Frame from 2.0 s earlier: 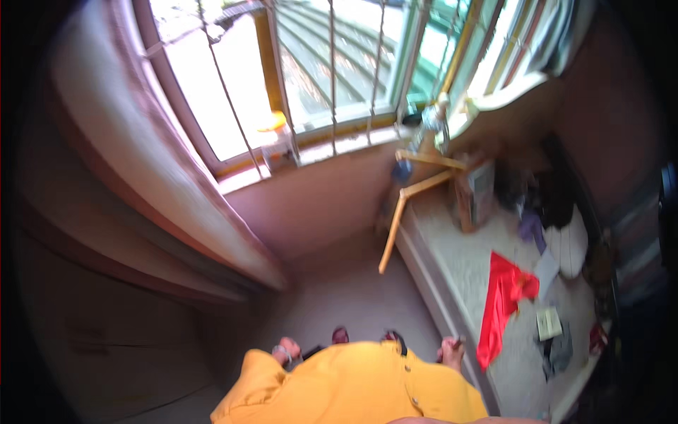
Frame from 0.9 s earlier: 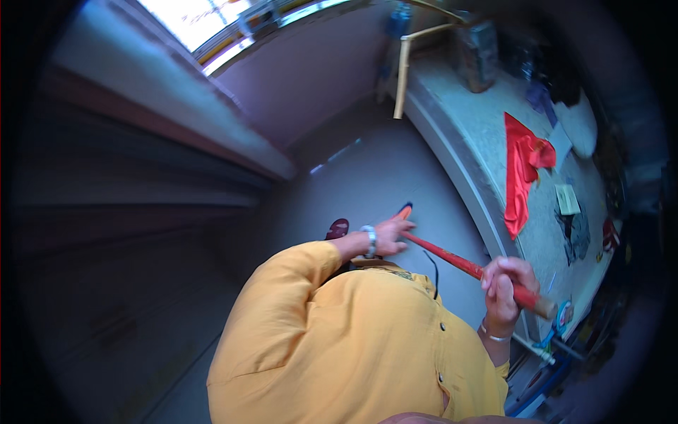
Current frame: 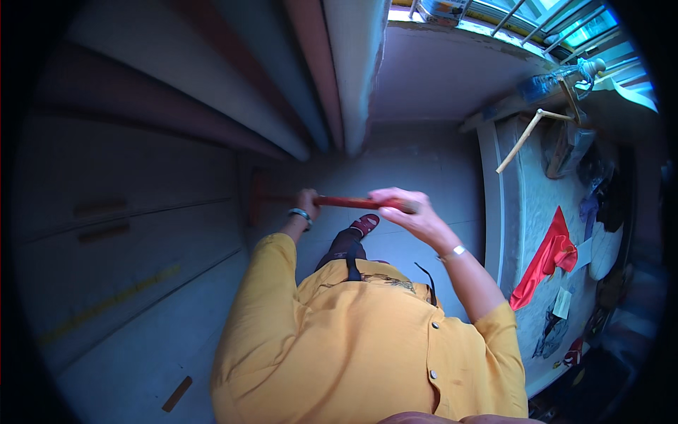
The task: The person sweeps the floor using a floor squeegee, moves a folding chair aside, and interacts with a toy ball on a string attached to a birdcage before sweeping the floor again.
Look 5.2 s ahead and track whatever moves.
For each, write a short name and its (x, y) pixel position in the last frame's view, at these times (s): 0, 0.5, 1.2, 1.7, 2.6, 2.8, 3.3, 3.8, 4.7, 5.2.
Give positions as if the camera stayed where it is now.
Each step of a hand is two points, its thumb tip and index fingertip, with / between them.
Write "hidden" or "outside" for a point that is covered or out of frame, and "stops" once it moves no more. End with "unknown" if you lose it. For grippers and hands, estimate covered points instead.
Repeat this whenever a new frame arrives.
orange broom with red handle: (328, 200) (305, 182) (383, 187) (468, 214) (481, 349) (495, 311) (488, 327) (456, 387) (454, 400) (460, 399)
left hand: (320, 195)/(316, 198) (306, 179)/(303, 181) (382, 187)/(372, 189) (464, 237)/(460, 232) (449, 363)/(450, 360) (463, 326)/(464, 319) (454, 336)/(453, 333) (420, 383)/(423, 380) (426, 393)/(428, 392) (433, 393)/(434, 389)
right hand: (383, 210)/(377, 197) (328, 187)/(324, 175) (419, 196)/(415, 188) (492, 273)/(489, 268) (478, 404)/(475, 405) (478, 368)/(481, 366) (468, 377)/(470, 376) (433, 420)/(436, 420) outside (436, 420)/(438, 420)

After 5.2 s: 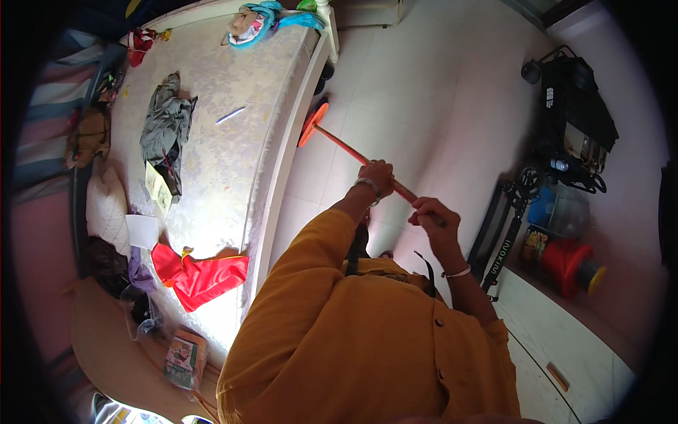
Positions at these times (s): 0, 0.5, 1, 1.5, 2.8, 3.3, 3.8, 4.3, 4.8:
orange broom with red handle: (356, 155) (383, 192) (382, 201) (364, 229) (386, 243) (364, 247) (352, 282) (334, 295) (354, 279)
left hand: (395, 178)/(390, 176) (431, 211)/(422, 212) (419, 214)/(413, 214) (402, 238)/(396, 238) (320, 263)/(320, 252) (271, 264)/(269, 258) (263, 269)/(261, 267) (263, 279)/(262, 273) (241, 260)/(241, 263)
right hand: (425, 216)/(423, 214) (467, 249)/(465, 250) (447, 262)/(444, 260) (434, 285)/(435, 284) (402, 338)/(403, 339) (364, 335)/(363, 340) (328, 362)/(329, 366) (297, 383)/(298, 383) (319, 353)/(315, 357)

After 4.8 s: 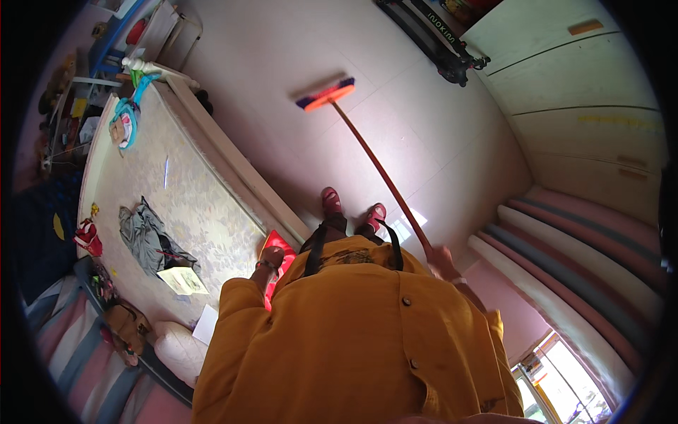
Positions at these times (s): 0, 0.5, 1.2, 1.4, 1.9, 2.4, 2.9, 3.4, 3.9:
orange broom with red handle: (371, 155) (350, 166) (441, 236) (446, 216) (423, 172) (418, 159) (404, 100) (405, 77) (392, 46)
left hand: (283, 249)/(286, 253) (291, 242)/(292, 241) (298, 239)/(294, 240) (311, 237)/(309, 236) (332, 241)/(329, 240) (329, 224)/(327, 224) (298, 203)/(301, 203) (312, 200)/(311, 206) (339, 202)/(336, 204)
right hand: (427, 246)/(429, 255) (405, 238)/(413, 250) (463, 339)/(463, 348) (482, 301)/(483, 310) (469, 249)/(472, 256) (467, 237)/(467, 250) (467, 181)/(469, 189) (469, 141)/(465, 134) (471, 107)/(472, 110)

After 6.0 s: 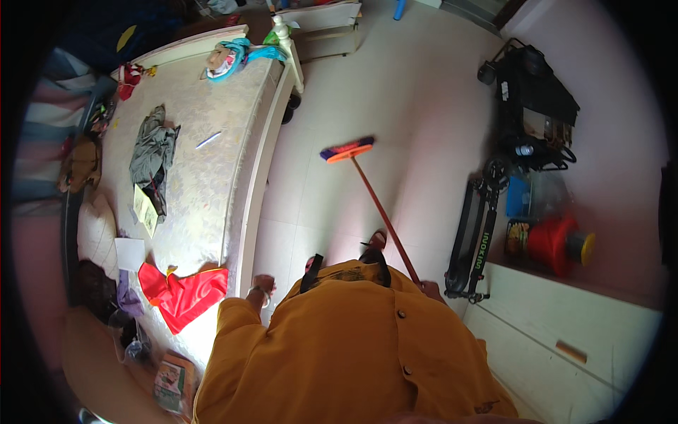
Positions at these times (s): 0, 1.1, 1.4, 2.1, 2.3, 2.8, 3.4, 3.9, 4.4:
orange broom with red handle: (378, 207) (339, 115) (349, 112) (420, 64) (402, 80) (327, 160) (328, 138) (314, 153) (312, 159)
left hand: (273, 277)/(278, 278) (328, 184)/(325, 185) (348, 131)/(339, 116) (450, 76)/(447, 72) (433, 80)/(431, 79) (350, 142)/(346, 141) (350, 122)/(349, 118) (338, 140)/(335, 138) (337, 142)/(332, 142)
right hand: (416, 283)/(417, 284) (414, 126)/(408, 119) (394, 103)/(387, 95) (474, 35)/(472, 35) (466, 35)/(462, 35) (380, 90)/(373, 93) (376, 73)/(369, 77) (365, 94)/(357, 98) (364, 104)/(356, 106)

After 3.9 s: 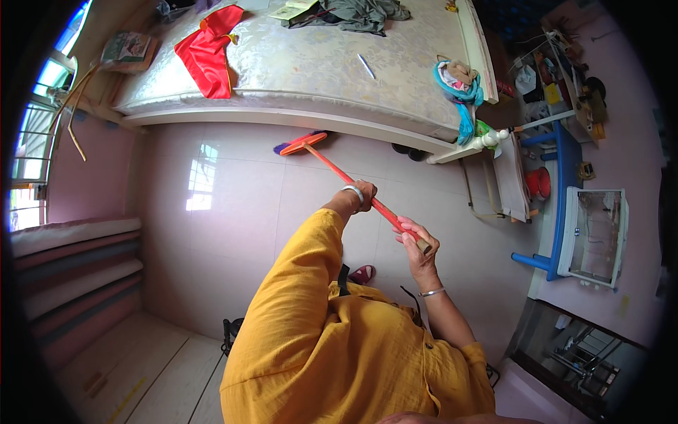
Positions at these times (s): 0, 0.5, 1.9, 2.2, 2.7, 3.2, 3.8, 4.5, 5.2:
orange broom with red handle: (345, 178) (341, 177) (310, 226) (382, 242) (367, 269) (339, 292) (468, 268) (459, 226) (499, 279)
left hand: (365, 202)/(369, 199) (364, 201)/(365, 195) (350, 234)/(350, 229) (417, 248)/(421, 238) (403, 261)/(402, 253) (368, 277)/(369, 272) (451, 260)/(455, 252) (338, 198)/(333, 195) (387, 206)/(382, 200)
right hand: (408, 232)/(405, 224) (398, 232)/(396, 223) (389, 261)/(382, 257) (454, 276)/(448, 274) (461, 297)/(456, 296) (416, 298)/(412, 298) (500, 281)/(497, 277) (522, 232)/(521, 221) (521, 305)/(519, 305)

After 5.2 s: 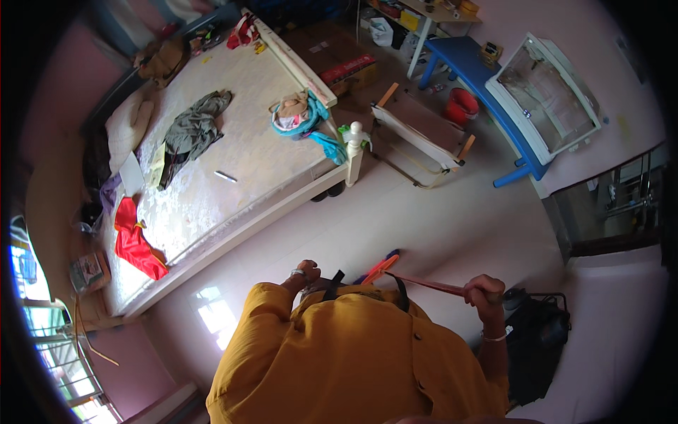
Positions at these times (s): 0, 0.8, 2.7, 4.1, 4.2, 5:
orange broom with red handle: (426, 283) (506, 225) (491, 239) (492, 238) (494, 237) (505, 202)
folding chair with wooden armrests: (422, 136) (422, 136) (417, 139) (409, 141) (410, 137) (426, 128)
left hand: (321, 269)/(317, 265) (358, 231)/(358, 230) (440, 187)/(437, 188) (401, 166)/(404, 167) (404, 161)/(406, 162) (431, 100)/(430, 103)
right hand: (475, 287)/(471, 290) (541, 213)/(540, 211) (524, 275)/(524, 273) (521, 275)/(522, 271) (521, 276)/(522, 272) (525, 252)/(526, 243)

